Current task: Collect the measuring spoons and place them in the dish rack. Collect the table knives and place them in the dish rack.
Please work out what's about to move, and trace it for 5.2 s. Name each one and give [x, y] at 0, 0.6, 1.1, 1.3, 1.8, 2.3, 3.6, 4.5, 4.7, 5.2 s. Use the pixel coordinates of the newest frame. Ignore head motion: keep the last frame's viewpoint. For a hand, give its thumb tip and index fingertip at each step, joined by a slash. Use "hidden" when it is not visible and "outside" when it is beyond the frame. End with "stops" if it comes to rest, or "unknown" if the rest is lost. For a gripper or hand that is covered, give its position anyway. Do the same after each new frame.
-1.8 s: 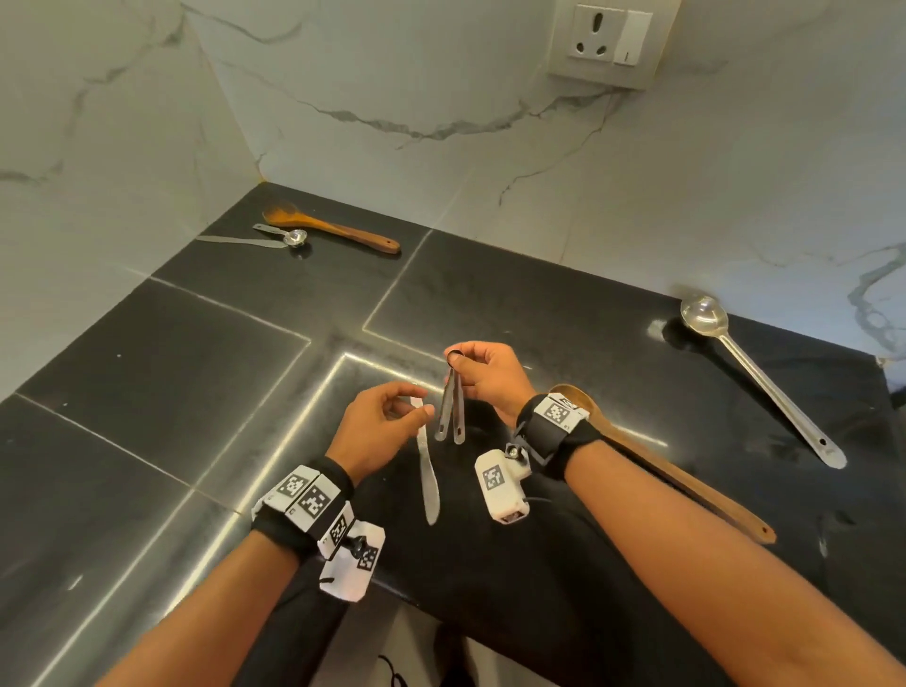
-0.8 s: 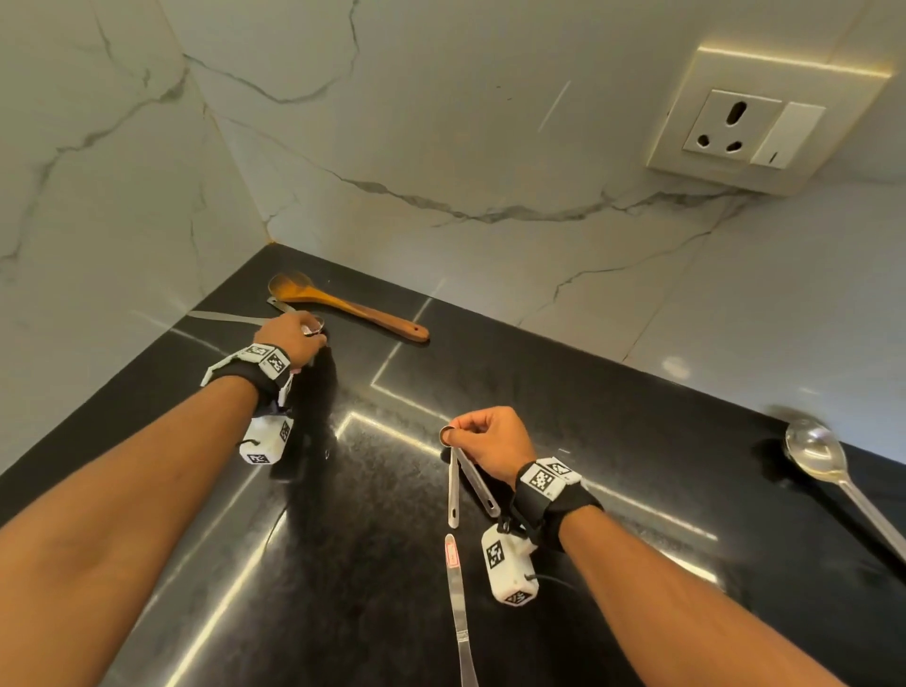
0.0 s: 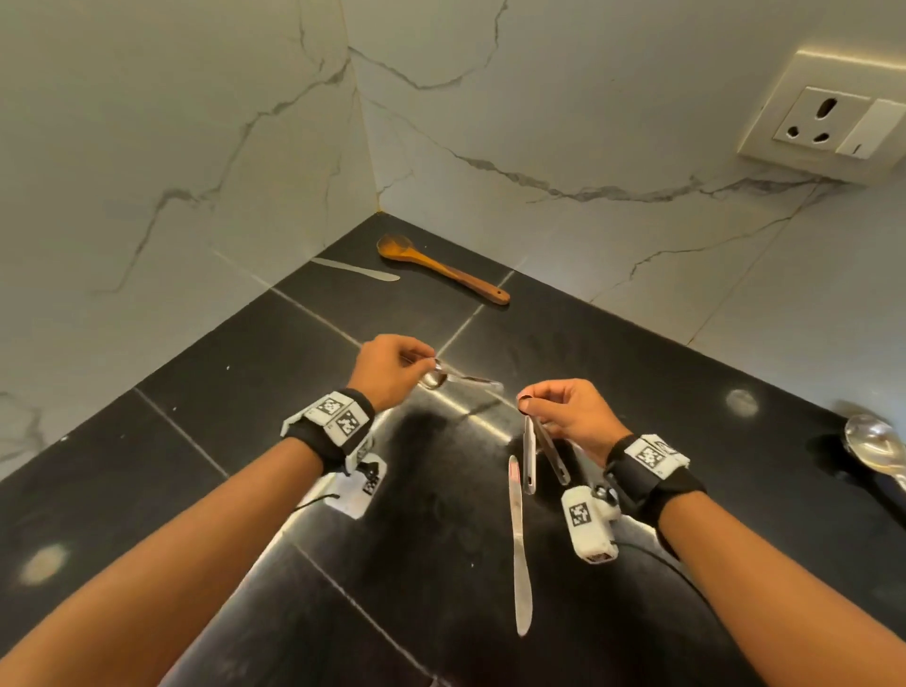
bunch of steel measuring spoons: [538, 443] [670, 529] outside outside hidden hidden hidden hidden hidden hidden
single steel measuring spoon: [453, 377] [634, 497] [893, 639] outside hidden hidden hidden hidden hidden hidden
table knife with pink sticker: [520, 547] [520, 547] [520, 547] [520, 547] [520, 547] [520, 547] [520, 547] [520, 547] [521, 542] [538, 539]
left hand: [432, 363]/[432, 357] [618, 466]/[623, 462] [864, 575]/[861, 566] outside unknown
right hand: [521, 407]/[516, 406] [643, 478]/[630, 466] [877, 604]/[841, 574] outside unknown

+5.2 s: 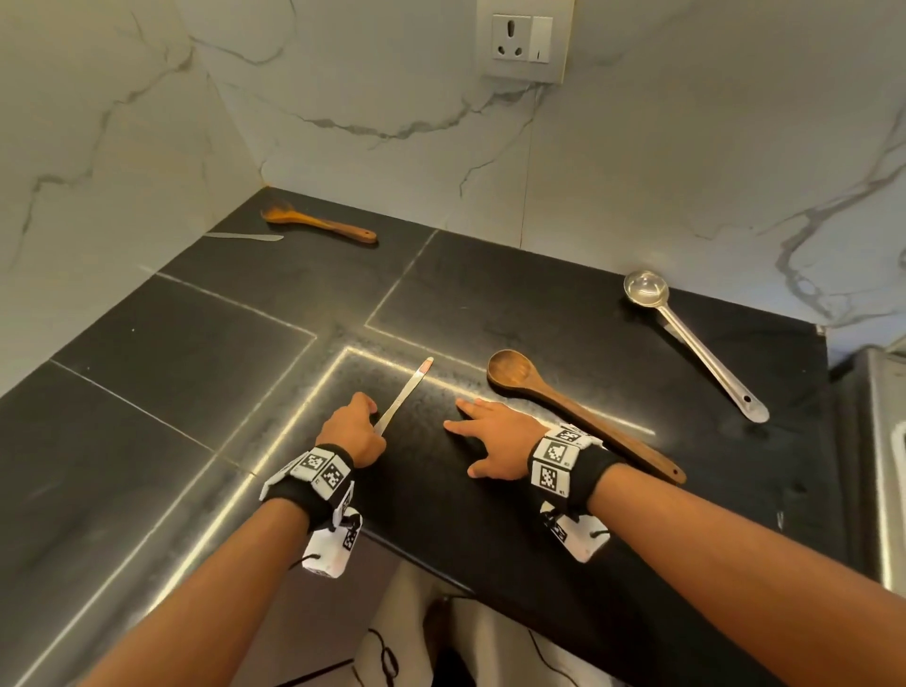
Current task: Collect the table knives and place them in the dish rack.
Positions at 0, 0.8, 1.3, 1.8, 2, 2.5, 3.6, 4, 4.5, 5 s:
table knife with pink sticker: [396, 404] [396, 406] [395, 411] [381, 420] [383, 418] [392, 422] [392, 427] [381, 419] [393, 328] [390, 325]
left hand: [373, 439]/[373, 413] [370, 429]/[369, 413] [368, 440]/[379, 416] [362, 437]/[360, 414] [349, 440]/[358, 422] [344, 448]/[364, 429] [355, 444]/[356, 428] [355, 434]/[361, 423] [265, 327]/[263, 310] [289, 243]/[279, 227]
right hand: [469, 468]/[444, 415] [450, 422]/[429, 379] [430, 400]/[425, 390] [433, 398]/[434, 395] [438, 399]/[432, 385] [456, 402]/[463, 400] [458, 411]/[464, 403] [406, 418]/[398, 409] [403, 333]/[411, 342] [399, 335]/[408, 343]

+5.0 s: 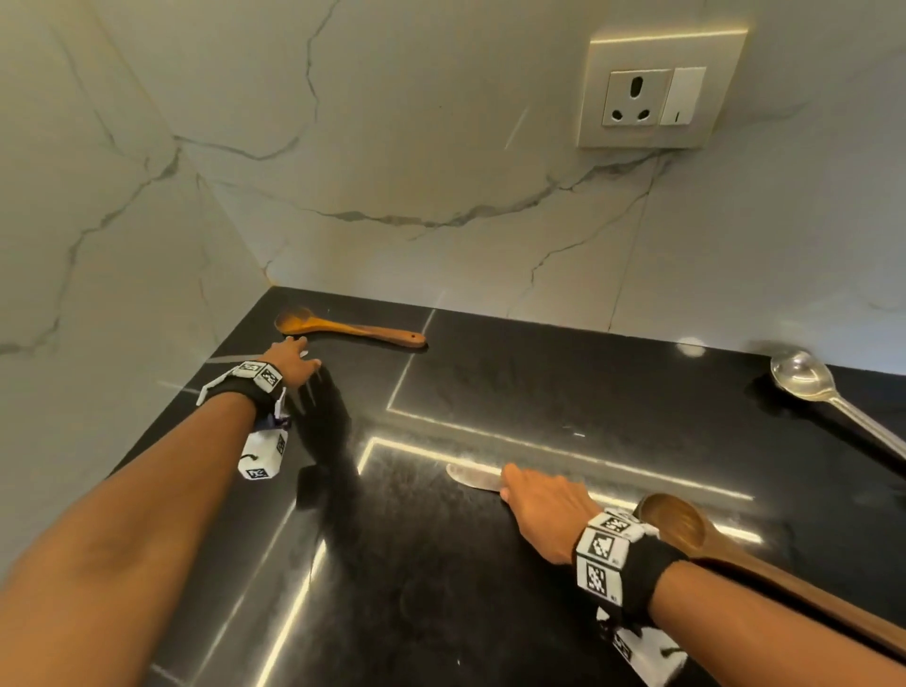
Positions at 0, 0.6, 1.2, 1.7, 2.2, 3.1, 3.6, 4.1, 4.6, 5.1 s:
table knife with pink sticker: [495, 483] [487, 484] [495, 491] [496, 489] [495, 493] [408, 480] [410, 495] [462, 454] [738, 533] outside
plain steel table knife: [255, 357] [346, 424] [387, 473] [400, 505] [377, 514] [363, 528] [367, 532] [378, 515] [711, 527] outside
left hand: [319, 361]/[301, 340] [417, 487]/[397, 452] [382, 474]/[386, 464] [396, 505]/[394, 490] [357, 517]/[353, 521] [338, 540]/[333, 527] [336, 542]/[340, 539] [384, 569]/[376, 564] [706, 595]/[686, 573] outside
right hand: [502, 487]/[511, 491] [497, 489]/[512, 494] [500, 486]/[513, 493] [502, 485]/[515, 492] [504, 488]/[518, 495] [430, 508]/[430, 494] [439, 505]/[442, 501] [483, 443]/[474, 462] [689, 490]/[652, 495] outside

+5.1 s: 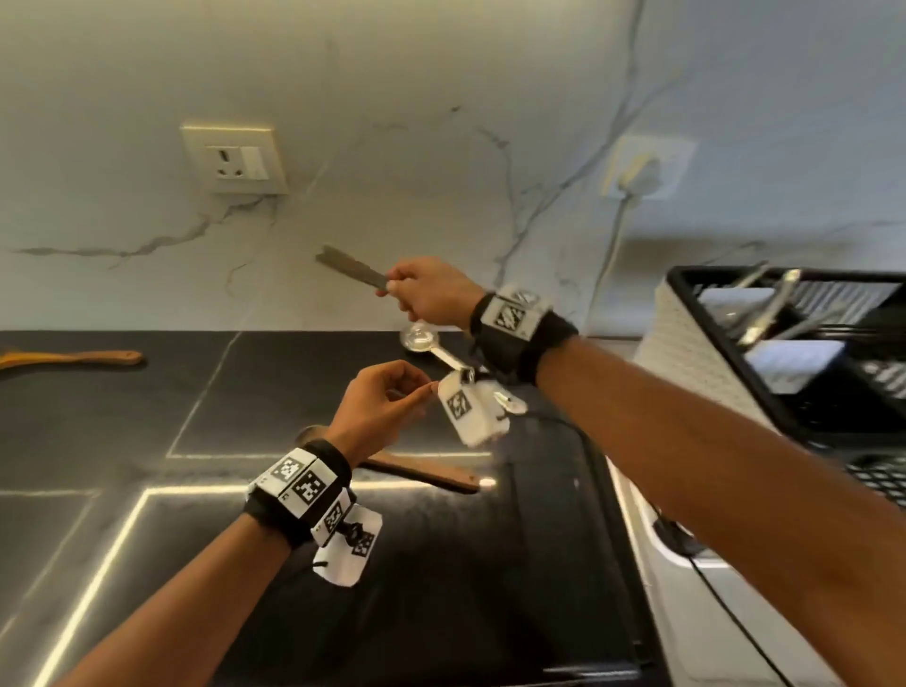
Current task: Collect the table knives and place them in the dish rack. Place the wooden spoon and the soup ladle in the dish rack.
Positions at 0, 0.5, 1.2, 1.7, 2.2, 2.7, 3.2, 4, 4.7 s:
table knife with pink sticker: [371, 278] [574, 340] [835, 419] outside hidden hidden hidden hidden hidden
plain steel table knife: [368, 280] [565, 341] [827, 421] [873, 381] hidden hidden hidden hidden hidden
brown wooden spoon: [396, 462] [396, 462] [396, 462] [396, 462] [386, 459] [318, 452] [309, 477] [310, 476] [221, 447]
steel soup ladle: [457, 364] [457, 364] [457, 364] [457, 364] [457, 364] [457, 364] [462, 378] [350, 448] [265, 442]
left hand: [449, 388]/[442, 391] [738, 416]/[735, 377] [811, 450]/[806, 419] [528, 493]/[523, 471] [351, 544]/[349, 524] [320, 443]/[332, 445] [314, 471]/[319, 463] [316, 475]/[320, 465] [246, 451]/[258, 442]
right hand: [401, 280]/[389, 294] [816, 273]/[813, 290] [837, 397]/[809, 403] [590, 424]/[569, 414] [423, 484]/[425, 464] [348, 472]/[362, 462] [469, 412]/[469, 385] [342, 463]/[355, 472] [249, 468]/[239, 445]

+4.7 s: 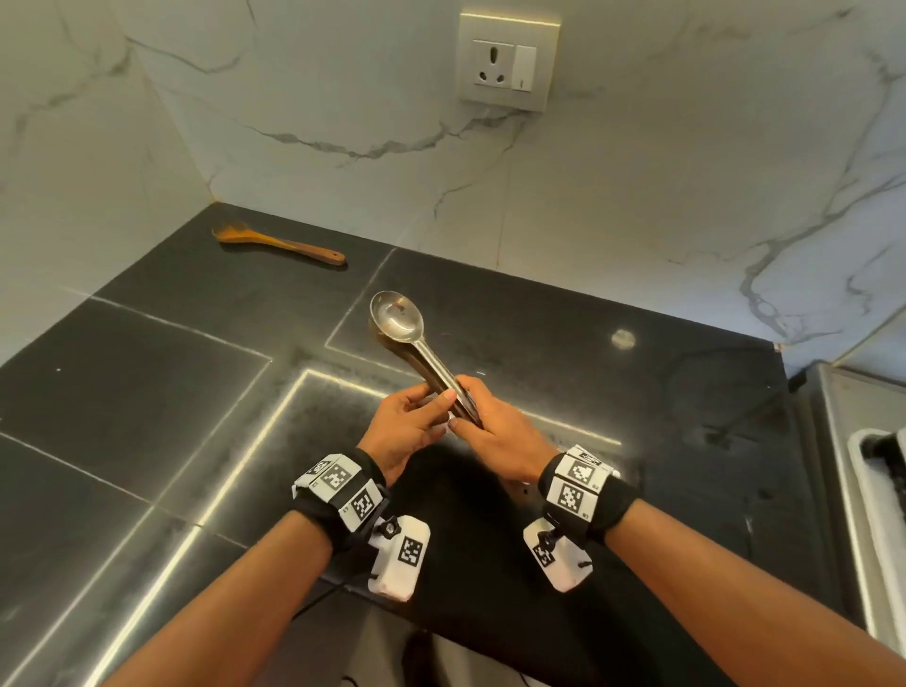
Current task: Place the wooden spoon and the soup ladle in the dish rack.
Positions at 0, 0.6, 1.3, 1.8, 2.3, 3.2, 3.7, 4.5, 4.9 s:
brown wooden spoon: [436, 385] [466, 321] [461, 317] [458, 319] [452, 329] [443, 364] [548, 351] outside outside
orange wooden spoon: [279, 244] [279, 244] [305, 254] [359, 328] [402, 348] [430, 352] [530, 330] hidden outside
steel soup ladle: [447, 380] [472, 320] [469, 320] [468, 322] [465, 330] [449, 350] [550, 326] outside outside
left hand: [453, 394]/[461, 387] [347, 295]/[345, 288] [359, 295]/[359, 299] [373, 331]/[350, 315] [416, 357]/[405, 343] [458, 360]/[455, 361] [573, 340]/[573, 342] outside outside
right hand: [453, 413]/[445, 385] [476, 337]/[478, 322] [475, 338]/[477, 321] [475, 340]/[476, 324] [468, 349]/[471, 340] [445, 392]/[447, 349] [566, 377]/[564, 326] outside outside

